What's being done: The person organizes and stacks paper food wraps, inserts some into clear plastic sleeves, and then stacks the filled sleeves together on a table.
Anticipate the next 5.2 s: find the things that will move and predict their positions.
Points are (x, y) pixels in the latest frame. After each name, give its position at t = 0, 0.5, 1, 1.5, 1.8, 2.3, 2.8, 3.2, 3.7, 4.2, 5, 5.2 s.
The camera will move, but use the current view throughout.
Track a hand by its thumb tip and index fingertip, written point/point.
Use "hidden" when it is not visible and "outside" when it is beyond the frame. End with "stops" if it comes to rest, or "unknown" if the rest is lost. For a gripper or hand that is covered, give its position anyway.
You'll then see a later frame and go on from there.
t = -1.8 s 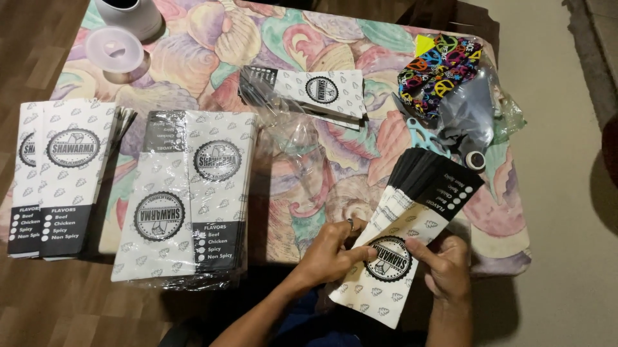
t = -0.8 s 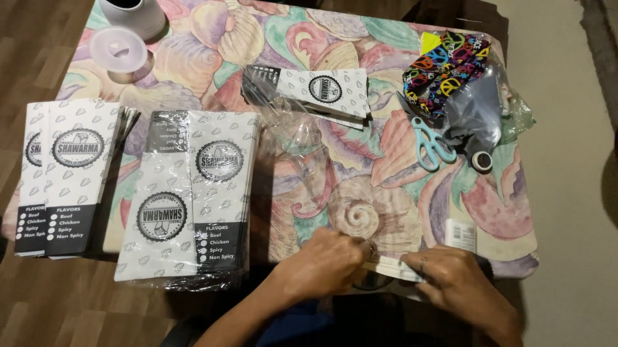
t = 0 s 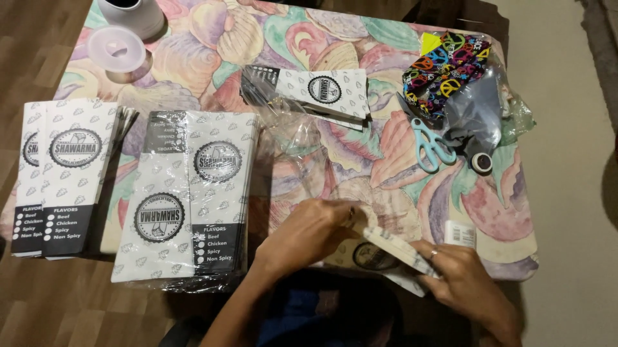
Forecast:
stack of shawarma paper wraps: (398, 253) (410, 229) (393, 213) (384, 217) (396, 206) (402, 209) (401, 218) (385, 207) (378, 206) (393, 204) (367, 213) (373, 207)
clear plastic sleeve: (305, 154) (308, 156) (325, 163) (332, 174) (378, 164) (383, 175) (374, 179) (378, 179) (376, 177) (395, 183) (370, 187) (375, 185)
left hand: (360, 231)/(358, 227) (289, 156)/(306, 132) (334, 190)/(362, 134) (380, 211)/(396, 188) (361, 167)/(370, 159) (360, 209)/(364, 211) (356, 200)/(354, 196) (403, 236)/(400, 197) (444, 236)/(443, 237) (381, 226)/(382, 225) (446, 240)/(442, 233) (451, 262)/(443, 259)
right hand: (421, 274)/(410, 244) (418, 246)/(434, 218) (410, 232)/(408, 204) (416, 236)/(400, 215) (390, 221)/(400, 207) (398, 216)/(407, 200) (406, 261)/(399, 249) (395, 234)/(402, 212) (388, 225)/(395, 210) (389, 217)/(405, 196) (400, 216)/(402, 191) (408, 218)/(405, 191)

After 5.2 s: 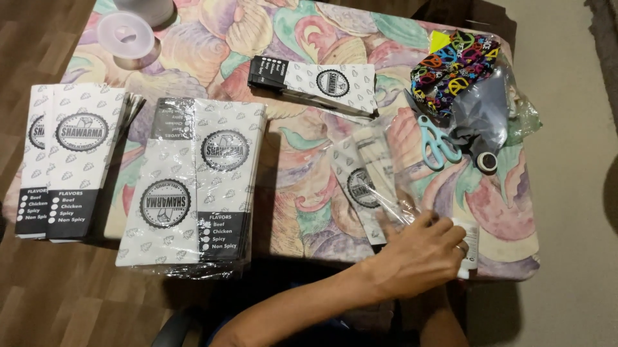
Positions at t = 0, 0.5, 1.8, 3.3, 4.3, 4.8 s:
stack of shawarma paper wraps: (379, 200) (381, 195) (375, 193) (353, 199) (413, 192) (391, 183)
clear plastic sleeve: (381, 178) (388, 176) (382, 178) (348, 203) (394, 193) (368, 181)
left hand: (455, 255)/(447, 253) (389, 230)/(390, 211) (433, 234)/(432, 219) (339, 197)/(346, 184) (391, 200)/(378, 181) (397, 188)/(397, 152)
right hand: (413, 212)/(411, 186) (384, 211)/(397, 188) (382, 204)/(394, 178) (374, 219)/(368, 188) (398, 233)/(475, 125) (396, 195)/(429, 133)

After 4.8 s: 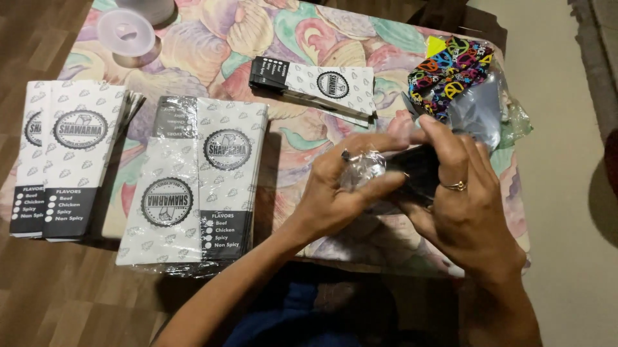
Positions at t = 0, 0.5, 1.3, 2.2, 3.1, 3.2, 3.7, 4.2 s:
stack of shawarma paper wraps: (391, 175) (393, 182) (370, 175) (368, 180) (340, 212) (340, 212) (340, 203) (340, 203)
clear plastic sleeve: (369, 173) (383, 171) (360, 168) (366, 171) (346, 194) (345, 194) (341, 187) (341, 187)
left hand: (399, 178)/(399, 143) (425, 147)/(429, 138) (306, 150)/(295, 146) (323, 154)/(322, 146) (296, 167)/(294, 165) (297, 161)/(296, 162) (335, 99)/(323, 103) (337, 81)/(317, 96)
right hand: (396, 187)/(430, 125) (389, 202)/(423, 120) (458, 170)/(455, 179) (425, 182)/(429, 189) (399, 197)/(401, 202) (398, 197)/(403, 202) (337, 79)/(336, 67) (307, 69)/(332, 80)

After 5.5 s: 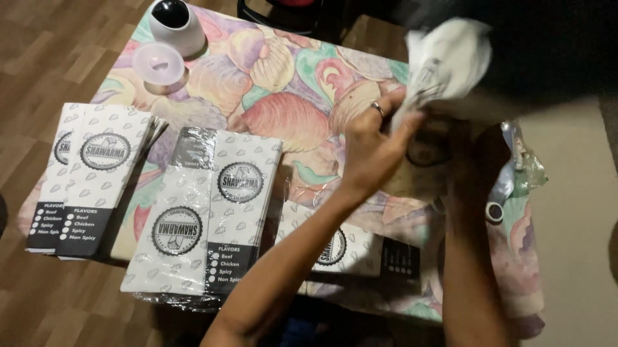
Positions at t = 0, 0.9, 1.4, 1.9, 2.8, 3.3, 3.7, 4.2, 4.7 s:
stack of shawarma paper wraps: (446, 82) (394, 142) (410, 113) (383, 130) (385, 139) (392, 142) (400, 142) (388, 146) (410, 132)
left hand: (421, 115)/(413, 94) (376, 126)/(367, 133) (372, 145)/(376, 114) (364, 154)/(361, 109) (393, 169)/(375, 105) (372, 172)/(370, 110) (378, 165)/(395, 126) (409, 156)/(390, 120) (396, 167)/(394, 152)
right hand: (464, 117)/(468, 122) (395, 132)/(394, 140) (381, 136)/(395, 135) (375, 143)/(390, 135) (365, 175)/(377, 163) (375, 144)/(379, 142) (398, 144)/(414, 132) (406, 185)/(408, 177) (405, 165)/(422, 146)

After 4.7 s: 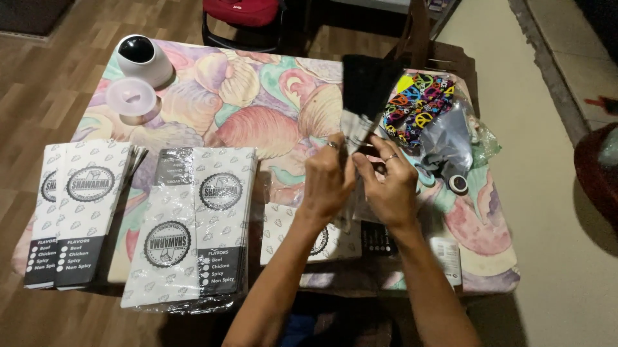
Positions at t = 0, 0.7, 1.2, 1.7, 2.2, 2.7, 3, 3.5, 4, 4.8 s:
stack of shawarma paper wraps: (359, 125) (359, 134) (361, 146) (355, 139) (360, 120) (414, 175) (471, 209) (485, 228) (449, 220) (430, 221)
left hand: (354, 158)/(350, 145) (351, 162)/(345, 146) (336, 158)/(336, 148) (339, 168)/(330, 148) (369, 130)/(363, 109) (375, 134)/(362, 132) (378, 143)/(372, 146) (386, 202)/(386, 191) (376, 192)/(375, 184) (387, 186)/(389, 175)
right hand: (357, 154)/(368, 135) (371, 155)/(375, 144) (362, 157)/(377, 157) (350, 186)/(344, 190) (382, 182)/(386, 156) (451, 205)/(469, 190) (513, 232)/(516, 228) (524, 251)/(525, 242) (487, 230)/(487, 219) (473, 228)/(475, 214)

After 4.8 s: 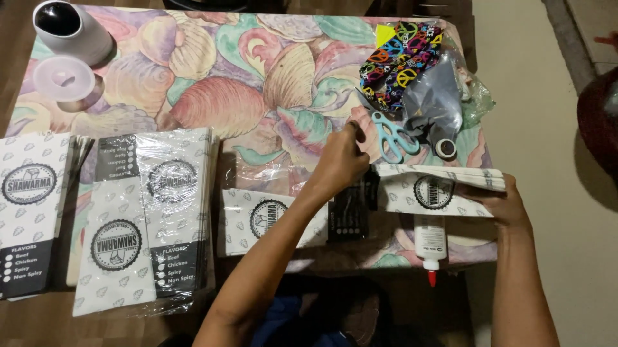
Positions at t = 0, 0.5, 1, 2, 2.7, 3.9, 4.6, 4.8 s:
stack of shawarma paper wraps: (301, 220) (301, 220) (301, 220) (301, 220) (303, 212) (324, 164) (343, 143) (345, 148)
stack of shawarma paper wraps: (415, 189) (388, 178) (334, 173) (300, 172) (303, 166) (277, 139) (278, 145) (281, 150)
clear plastic sleeve: (299, 196) (296, 195) (301, 194) (304, 194) (305, 189) (306, 148) (316, 150) (319, 154)
left hand: (361, 156)/(363, 142) (369, 158)/(371, 137) (374, 155)/(380, 136) (339, 166)/(333, 138) (330, 155)/(331, 146) (266, 104)/(238, 60) (357, 125)/(345, 97) (347, 109)/(339, 92)
right hand: (460, 193)/(463, 178) (422, 185)/(427, 170) (382, 177)/(386, 171) (385, 150)/(371, 150) (348, 191)/(382, 168) (334, 166)/(323, 82) (368, 125)/(400, 59) (357, 134)/(377, 70)

